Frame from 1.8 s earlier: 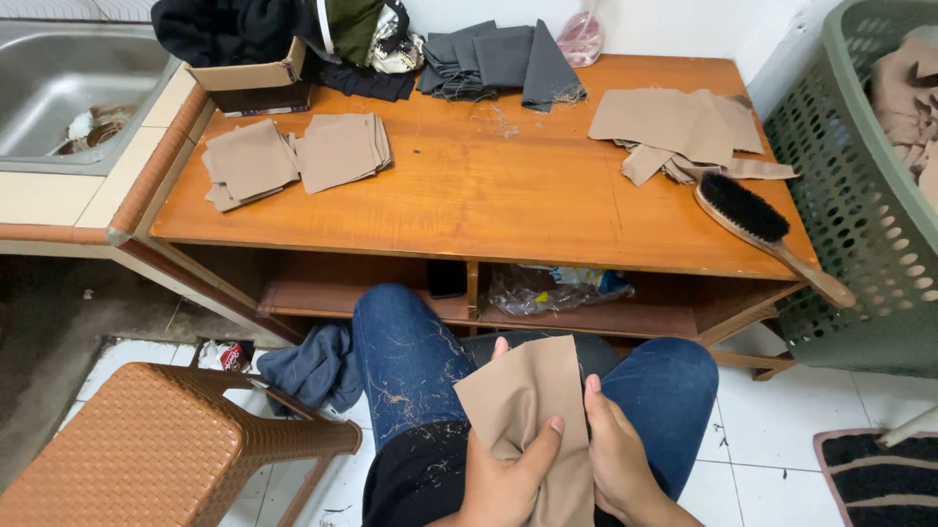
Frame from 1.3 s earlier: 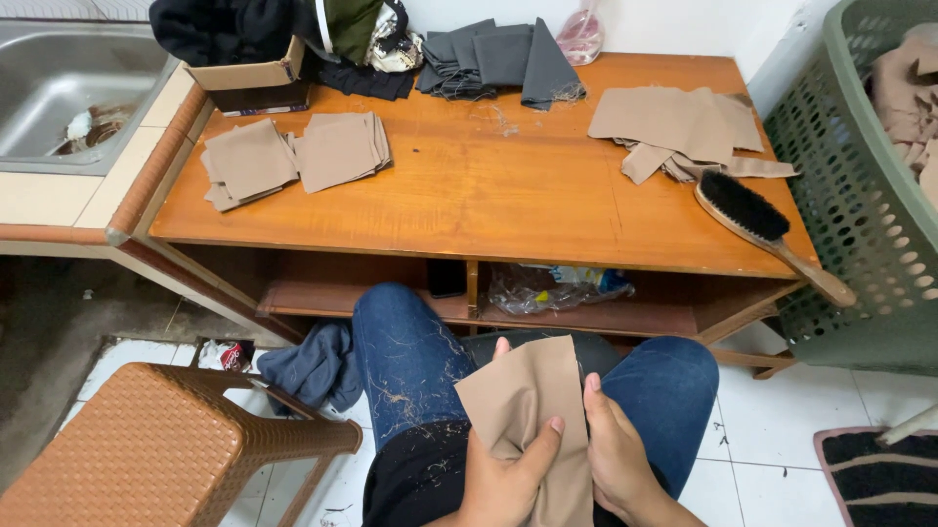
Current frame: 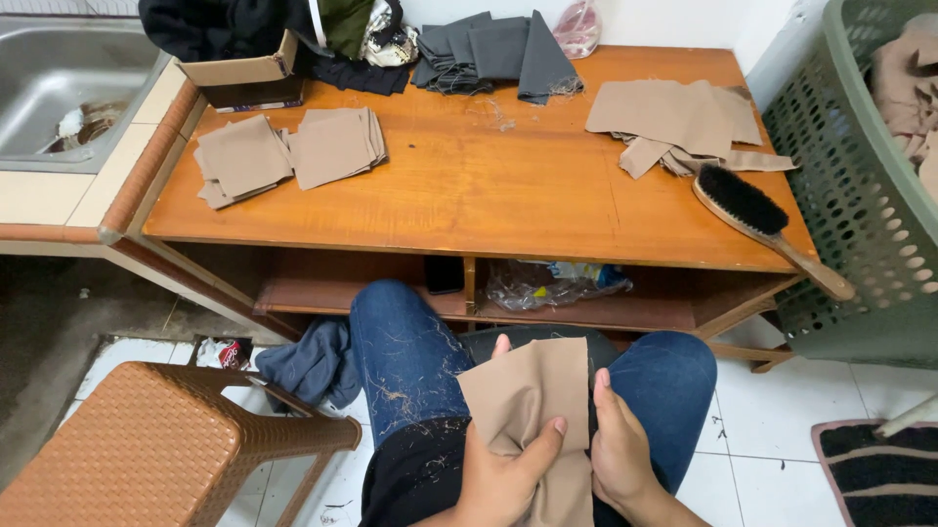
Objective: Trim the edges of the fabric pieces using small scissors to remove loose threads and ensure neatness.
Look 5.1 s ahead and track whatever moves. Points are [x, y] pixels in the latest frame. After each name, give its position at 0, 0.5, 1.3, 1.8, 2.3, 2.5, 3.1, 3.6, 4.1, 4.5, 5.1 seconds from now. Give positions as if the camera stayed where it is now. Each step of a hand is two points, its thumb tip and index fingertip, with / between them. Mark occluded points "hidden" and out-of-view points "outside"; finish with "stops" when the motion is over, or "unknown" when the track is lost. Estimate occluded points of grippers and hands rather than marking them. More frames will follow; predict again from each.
left hand: [560, 420]/[498, 342] [561, 423]/[500, 346] [561, 423]/[502, 345] [563, 423]/[507, 348] [563, 423]/[509, 347] [565, 422]/[511, 347] [566, 425]/[514, 351] stops

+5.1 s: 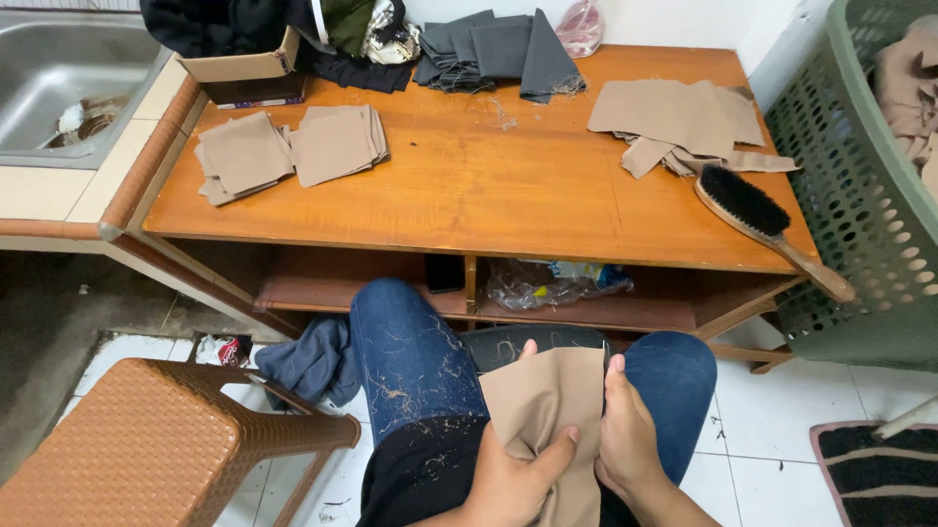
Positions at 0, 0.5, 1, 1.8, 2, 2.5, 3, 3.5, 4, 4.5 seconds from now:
beige fabric piece: [550, 423] [549, 424] [543, 418] [515, 381] [492, 351] [538, 344] [509, 351] [500, 361] [485, 361] [488, 362]
small black thread scissors: [607, 370] [605, 371] [626, 380] [656, 369] [648, 378] [635, 399] [627, 410] [627, 398] [636, 397] [615, 403]
left hand: [571, 427]/[523, 346] [572, 429]/[524, 349] [568, 423]/[513, 347] [465, 342]/[527, 332] [454, 355]/[489, 326] [380, 373]/[530, 373] [530, 370]/[530, 340] [533, 389]/[527, 354] [513, 390]/[491, 340] [517, 389]/[514, 337]
right hand: [619, 358]/[574, 366] [618, 357]/[566, 364] [664, 342]/[618, 380] [623, 347]/[647, 370] [616, 352]/[637, 375] [609, 368]/[626, 397] [579, 383]/[611, 413] [575, 386]/[611, 410] [592, 379]/[623, 409] [559, 410]/[598, 425]

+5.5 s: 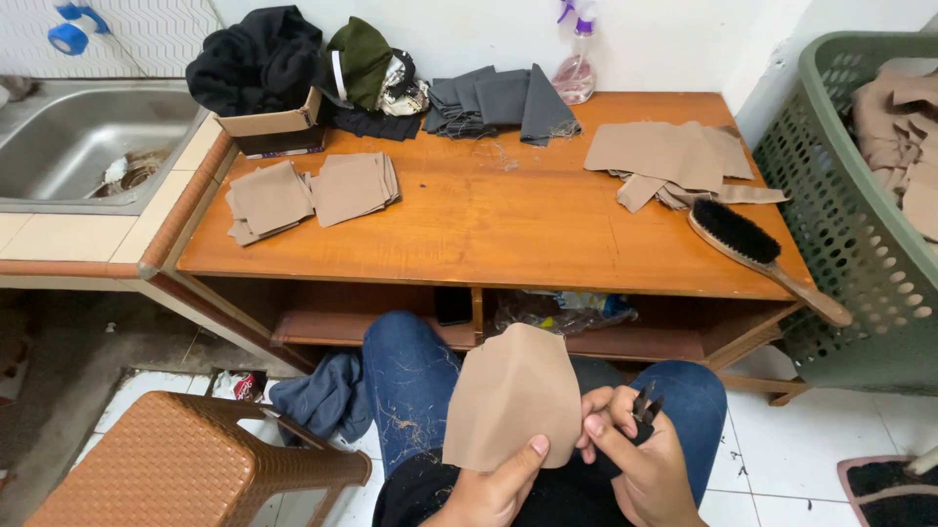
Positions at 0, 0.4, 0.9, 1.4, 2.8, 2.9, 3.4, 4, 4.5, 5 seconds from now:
beige fabric piece: [513, 398] [521, 396] [509, 399] [547, 420] [542, 412] [531, 402] [488, 395] [548, 442] [572, 462] [531, 410]
small black thread scissors: [639, 419] [648, 414] [635, 404] [671, 402] [671, 404] [664, 406] [645, 396] [697, 387] [662, 422] [635, 404]
left hand: [543, 434]/[545, 390] [535, 434]/[521, 378] [538, 440]/[529, 390] [559, 453]/[554, 374] [535, 468]/[537, 398] [507, 471]/[512, 396] [471, 429]/[484, 385] [514, 486]/[526, 462] [538, 498]/[568, 478] [501, 431]/[514, 400]
right hand: [590, 412]/[627, 435] [595, 404]/[635, 433] [605, 396]/[603, 422] [629, 379]/[661, 410] [623, 399]/[666, 416] [617, 404]/[659, 418] [610, 402]/[631, 413] [660, 365]/[685, 393] [600, 428]/[653, 439] [581, 413]/[626, 419]

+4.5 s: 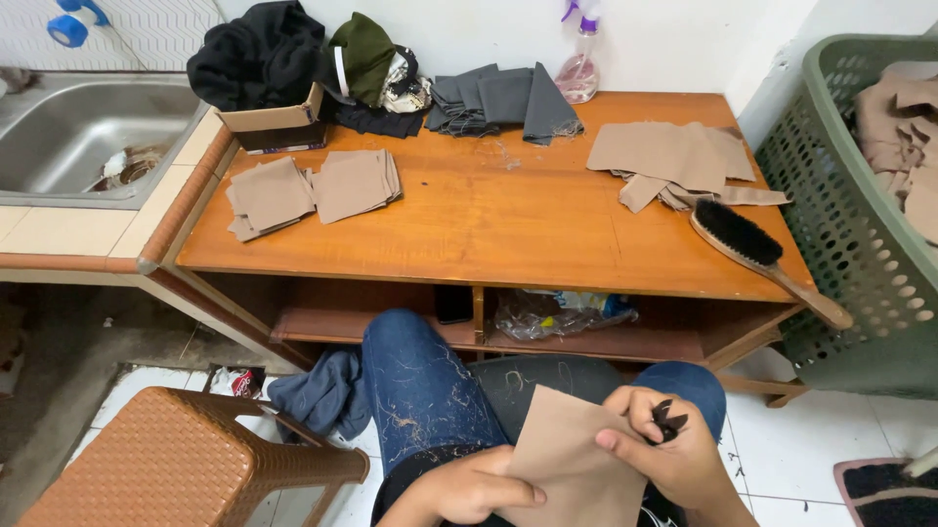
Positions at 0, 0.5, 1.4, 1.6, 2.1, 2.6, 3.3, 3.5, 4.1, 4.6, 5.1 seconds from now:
beige fabric piece: [575, 463] [533, 409] [539, 423] [536, 420] [525, 400] [541, 431] [602, 424] [596, 418] [529, 392] [530, 379] [521, 368]
small black thread scissors: [665, 423] [638, 405] [667, 398] [663, 394] [631, 426] [651, 411] [691, 381] [696, 373] [679, 398] [652, 416] [629, 426]
left hand: [540, 498]/[570, 478] [503, 431]/[515, 400] [503, 445]/[522, 414] [502, 444]/[520, 412] [487, 388]/[493, 370] [529, 431]/[529, 401] [562, 491]/[592, 453] [547, 486]/[582, 427] [424, 376]/[483, 367] [493, 405]/[509, 355] [537, 411]/[530, 366]
right hand: [603, 429]/[656, 440] [583, 413]/[629, 419] [611, 388]/[651, 412] [623, 378]/[646, 407] [579, 440]/[632, 439] [591, 419]/[643, 429] [648, 369]/[686, 393] [663, 355]/[696, 382] [646, 375]/[680, 405] [609, 400]/[641, 427] [577, 425]/[617, 444]

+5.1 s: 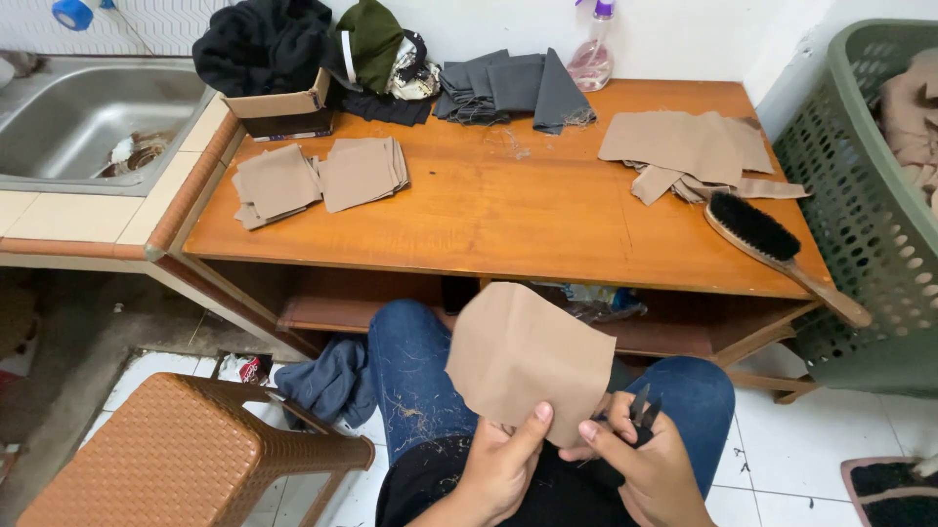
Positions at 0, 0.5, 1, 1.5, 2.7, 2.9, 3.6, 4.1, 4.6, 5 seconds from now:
beige fabric piece: [528, 362] [485, 371] [487, 378] [487, 379] [524, 399] [534, 403] [532, 399] [522, 385] [525, 388] [502, 379]
small black thread scissors: [638, 423] [633, 426] [635, 425] [656, 423] [675, 397] [687, 403] [681, 398] [678, 400] [675, 397] [661, 401]
left hand: [544, 406]/[537, 360] [537, 410]/[541, 368] [545, 422]/[536, 366] [547, 423]/[541, 366] [577, 468]/[593, 412] [575, 470]/[580, 410] [573, 467]/[576, 408] [544, 431]/[553, 388] [523, 413]/[521, 370] [515, 413]/[514, 368]
right hand: [584, 421]/[625, 441] [572, 438]/[618, 448] [576, 435]/[623, 445] [595, 424]/[640, 443] [613, 398]/[667, 417] [631, 389]/[681, 418] [621, 393]/[671, 413] [616, 399]/[663, 420] [617, 392]/[665, 416] [611, 398]/[653, 418]

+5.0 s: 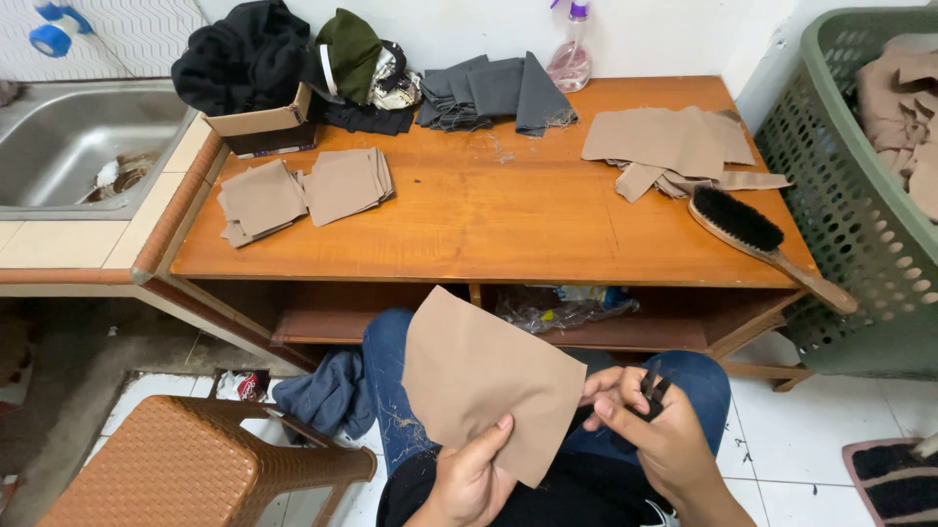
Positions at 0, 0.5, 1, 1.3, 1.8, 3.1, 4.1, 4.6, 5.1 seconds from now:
beige fabric piece: [491, 384] [494, 383] [452, 367] [488, 387] [503, 388] [464, 377] [496, 382] [475, 375] [495, 383]
small black thread scissors: [648, 398] [653, 398] [673, 385] [647, 396] [667, 399] [676, 392] [654, 396] [669, 393] [658, 397]
left hand: [505, 417]/[503, 372] [494, 406]/[502, 361] [468, 406]/[449, 353] [518, 437]/[515, 379] [523, 436]/[526, 378] [484, 423]/[467, 360] [512, 439]/[495, 372] [492, 422]/[474, 359] [507, 436]/[490, 368]
right hand: [598, 398]/[640, 415] [601, 397]/[647, 416] [633, 380]/[663, 390] [602, 394]/[638, 416] [616, 390]/[660, 415] [642, 375]/[672, 400] [603, 391]/[645, 409] [623, 381]/[662, 404] [614, 387]/[654, 409]

